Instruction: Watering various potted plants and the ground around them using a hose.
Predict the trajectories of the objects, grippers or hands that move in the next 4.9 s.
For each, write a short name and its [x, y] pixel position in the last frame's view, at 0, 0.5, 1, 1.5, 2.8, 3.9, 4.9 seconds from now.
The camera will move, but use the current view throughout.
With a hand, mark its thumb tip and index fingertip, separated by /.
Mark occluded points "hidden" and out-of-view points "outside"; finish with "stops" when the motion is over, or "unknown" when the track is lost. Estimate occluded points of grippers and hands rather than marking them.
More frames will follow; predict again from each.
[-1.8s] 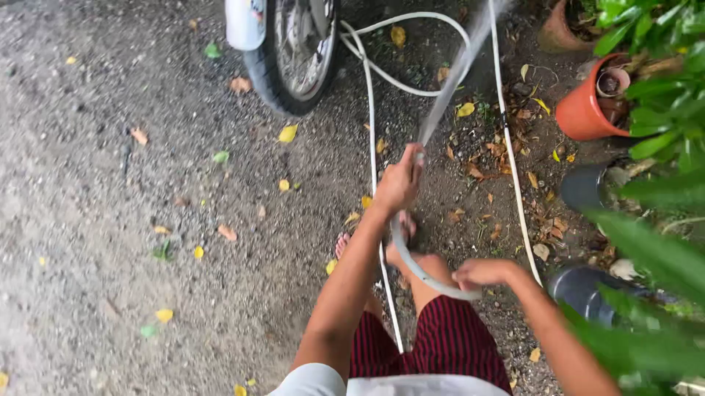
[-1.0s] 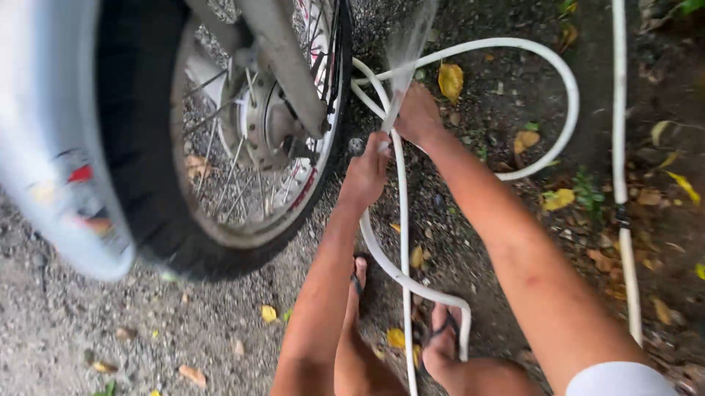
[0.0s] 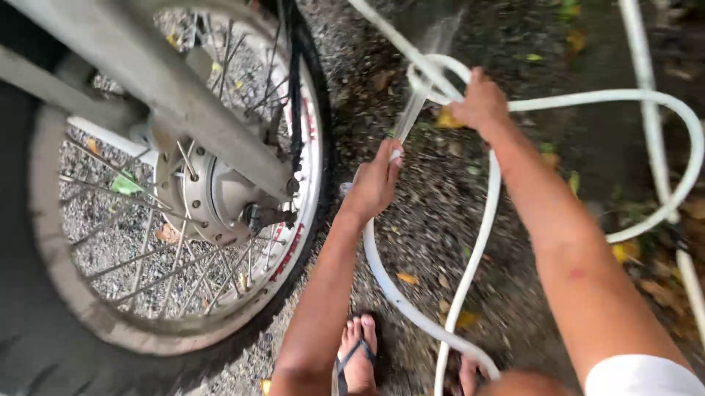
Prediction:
white garden hose: [408, 310] outside hidden hidden hidden hidden hidden
left hand: [398, 158]/[397, 147] [556, 335]/[548, 290] unknown
right hand: [452, 107]/[483, 68] outside unknown

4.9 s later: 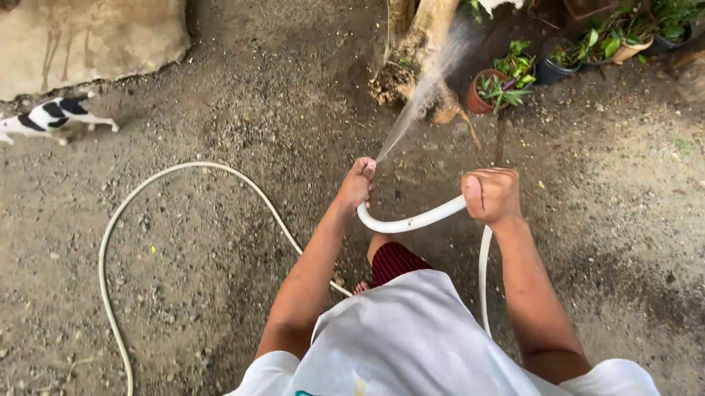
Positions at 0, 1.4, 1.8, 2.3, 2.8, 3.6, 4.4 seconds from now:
white garden hose: [408, 223] outside outside outside outside outside outside
left hand: [373, 164]/[376, 167] outside outside outside outside outside outside
right hand: [470, 177]/[471, 192] outside outside outside outside outside outside

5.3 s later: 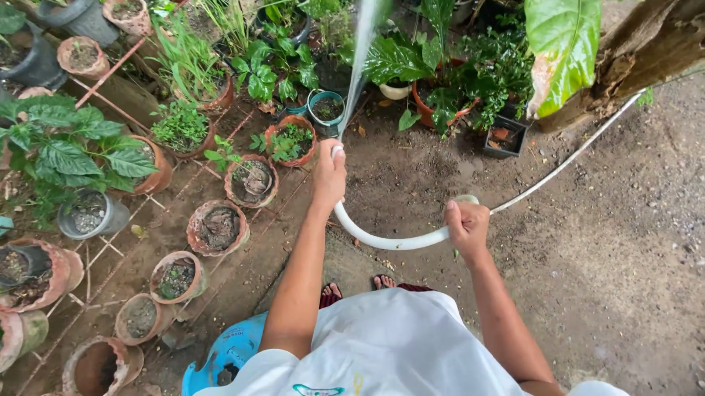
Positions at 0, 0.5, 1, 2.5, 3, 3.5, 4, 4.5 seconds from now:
left hand: [340, 153]/[338, 146] [348, 160]/[346, 155] [372, 162]/[372, 157] [319, 157]/[316, 154] [318, 155]/[315, 151] [306, 160]/[301, 155] [294, 171]/[288, 167] [279, 190]/[271, 185]
right hand: [452, 201]/[452, 222] [455, 202]/[451, 222] [465, 205]/[460, 228] [449, 179]/[446, 203] [448, 178]/[445, 202] [448, 177]/[444, 200] [433, 175]/[434, 199] [419, 177]/[423, 199]

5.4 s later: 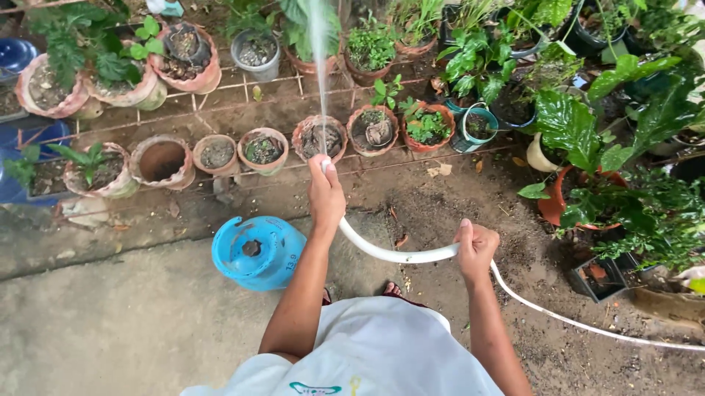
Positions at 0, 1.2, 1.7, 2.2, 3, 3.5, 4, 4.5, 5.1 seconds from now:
white garden hose: [397, 256] [377, 241] [396, 250] [414, 260] [435, 266] [435, 277] [442, 280] [464, 286] [473, 285]
left hand: [329, 165]/[324, 157] [310, 148]/[304, 135] [339, 152]/[335, 144] [372, 158]/[369, 149] [407, 164]/[405, 156] [419, 189]/[418, 185] [429, 194]/[428, 193] [445, 200]/[442, 200] [454, 199]/[451, 199]
right hand: [466, 219]/[457, 242] [452, 197]/[443, 223] [473, 213]/[460, 237] [497, 229]/[482, 251] [523, 240]/[501, 262] [524, 252]/[508, 274] [532, 263]/[512, 282] [553, 265]/[537, 285] [561, 267]/[543, 287]

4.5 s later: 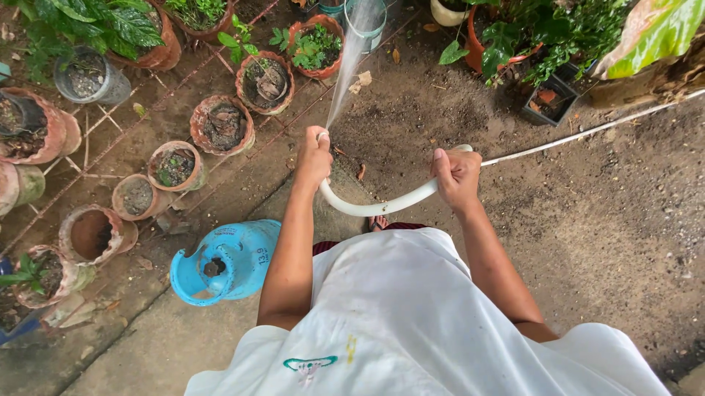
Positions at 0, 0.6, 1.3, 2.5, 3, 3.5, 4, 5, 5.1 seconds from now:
white garden hose: [379, 209] [387, 204] [388, 199] [420, 197] [433, 204] [432, 198] [416, 190] [390, 201] [383, 203]
left hand: [326, 135]/[326, 134] [333, 130]/[333, 129] [333, 129]/[335, 129] [384, 115]/[385, 115] [408, 111]/[411, 111] [400, 99]/[403, 100] [360, 96]/[358, 91] [305, 137]/[300, 133] [298, 146]/[294, 143]
right hand: [438, 149]/[437, 174] [447, 145]/[444, 172] [448, 140]/[444, 168] [502, 139]/[484, 166] [530, 145]/[506, 172] [525, 142]/[504, 169] [502, 128]/[485, 157] [439, 128]/[441, 154] [428, 130]/[432, 157]

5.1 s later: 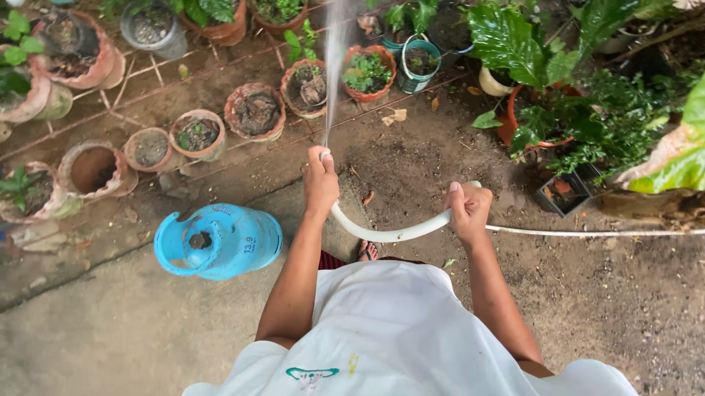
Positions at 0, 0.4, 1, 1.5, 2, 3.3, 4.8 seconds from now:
white garden hose: [390, 235] [361, 243] [301, 286] [271, 322] [291, 324] [344, 324] [314, 320]
left hand: [328, 156]/[325, 152] [298, 165]/[293, 160] [245, 211]/[245, 207] [233, 240]/[233, 236] [251, 242]/[252, 239] [275, 240]/[275, 236] [244, 260]/[242, 257]
right hand: [455, 182]/[450, 208] [420, 188]/[419, 213] [351, 235]/[353, 259] [324, 279]/[323, 302] [347, 280]/[347, 301] [408, 279]/[405, 301] [352, 271]/[356, 294]

